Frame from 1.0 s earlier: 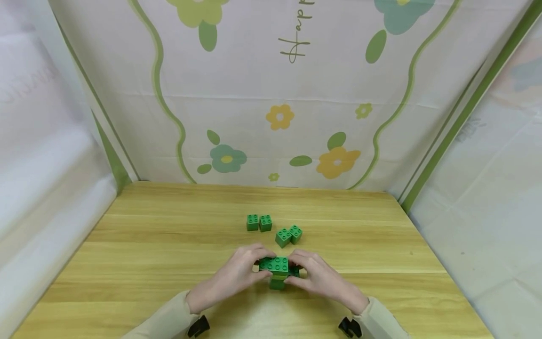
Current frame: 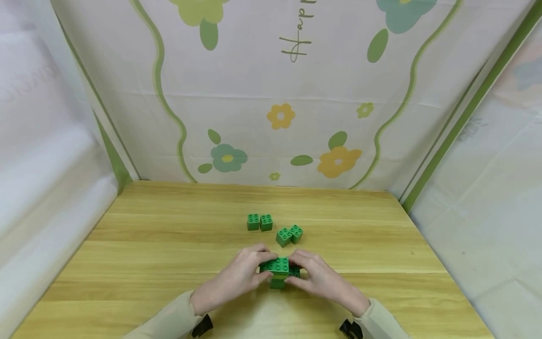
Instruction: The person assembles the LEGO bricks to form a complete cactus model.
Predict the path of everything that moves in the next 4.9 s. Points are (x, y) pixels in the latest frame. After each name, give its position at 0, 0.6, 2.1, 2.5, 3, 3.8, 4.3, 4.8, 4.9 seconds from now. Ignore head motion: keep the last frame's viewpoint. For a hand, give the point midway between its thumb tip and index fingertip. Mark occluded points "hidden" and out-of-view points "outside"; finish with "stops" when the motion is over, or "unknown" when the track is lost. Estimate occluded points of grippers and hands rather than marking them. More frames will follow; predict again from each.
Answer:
green 2x2 LEGO brick: (253, 222) (253, 222) (254, 222) (250, 223) (247, 227) (251, 244) (254, 249) (258, 255) (258, 256)
left hand: (275, 269) (272, 258) (251, 222) (247, 223) (244, 227) (247, 244) (249, 250) (254, 256) (254, 257)

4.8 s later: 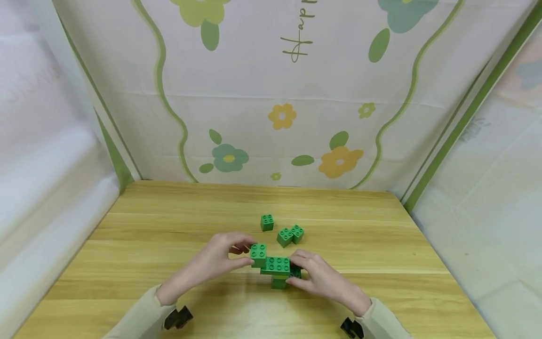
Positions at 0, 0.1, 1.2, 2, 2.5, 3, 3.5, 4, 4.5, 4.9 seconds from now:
left hand: (255, 256) (255, 257) (256, 260) (258, 260) (259, 259) (260, 260) (266, 267) (271, 273) stops
right hand: (284, 277) (284, 277) (281, 267) (281, 268) (281, 268) (281, 268) (281, 267) (284, 265) (303, 258) (308, 261)

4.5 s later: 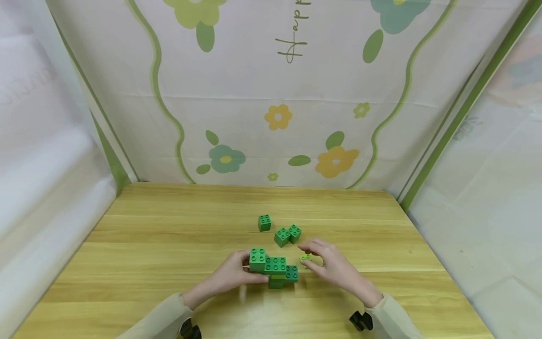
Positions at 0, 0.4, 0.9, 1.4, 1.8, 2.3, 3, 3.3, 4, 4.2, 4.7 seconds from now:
lime green LEGO plate: (306, 259) (306, 261) (306, 262) (309, 264) (308, 262) (303, 260) (293, 261) stops
right hand: (299, 258) (305, 261) (306, 265) (307, 267) (306, 265) (301, 264) (291, 266) unknown

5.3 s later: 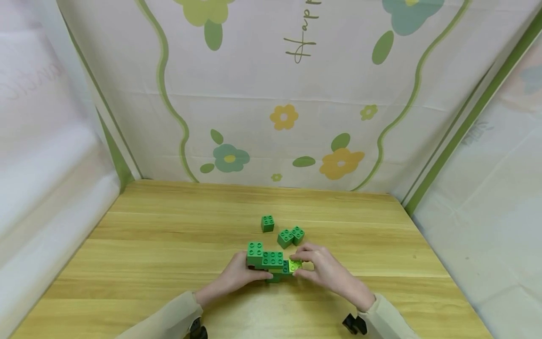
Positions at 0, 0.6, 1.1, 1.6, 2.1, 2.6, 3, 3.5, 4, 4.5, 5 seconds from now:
green 2x2 LEGO brick: (298, 234) (298, 234) (298, 234) (298, 234) (298, 235) (298, 235) (299, 235) (302, 235) (302, 235) (301, 241) (302, 247)
right hand: (292, 269) (292, 268) (294, 262) (300, 242) (300, 235) (298, 237) (301, 236) (305, 235) (305, 236) (304, 241) (307, 248)

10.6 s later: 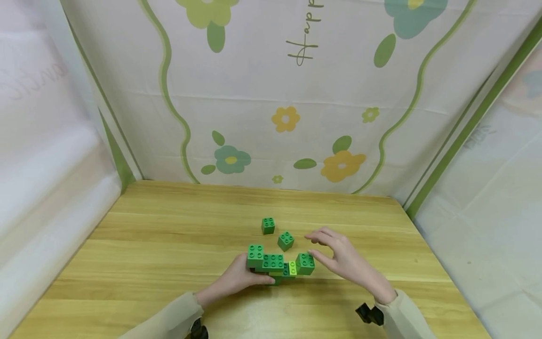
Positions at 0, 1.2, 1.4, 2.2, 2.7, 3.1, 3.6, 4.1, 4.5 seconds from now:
green 2x2 LEGO brick: (286, 241) (286, 240) (286, 242) (289, 243) (295, 238) (296, 234) (292, 238) (287, 245) (282, 251)
left hand: (275, 273) (268, 272) (267, 272) (265, 270) stops
right hand: (307, 247) (290, 240) (289, 242) (291, 243) (296, 239) (297, 236) (294, 240) (288, 248) (283, 254)

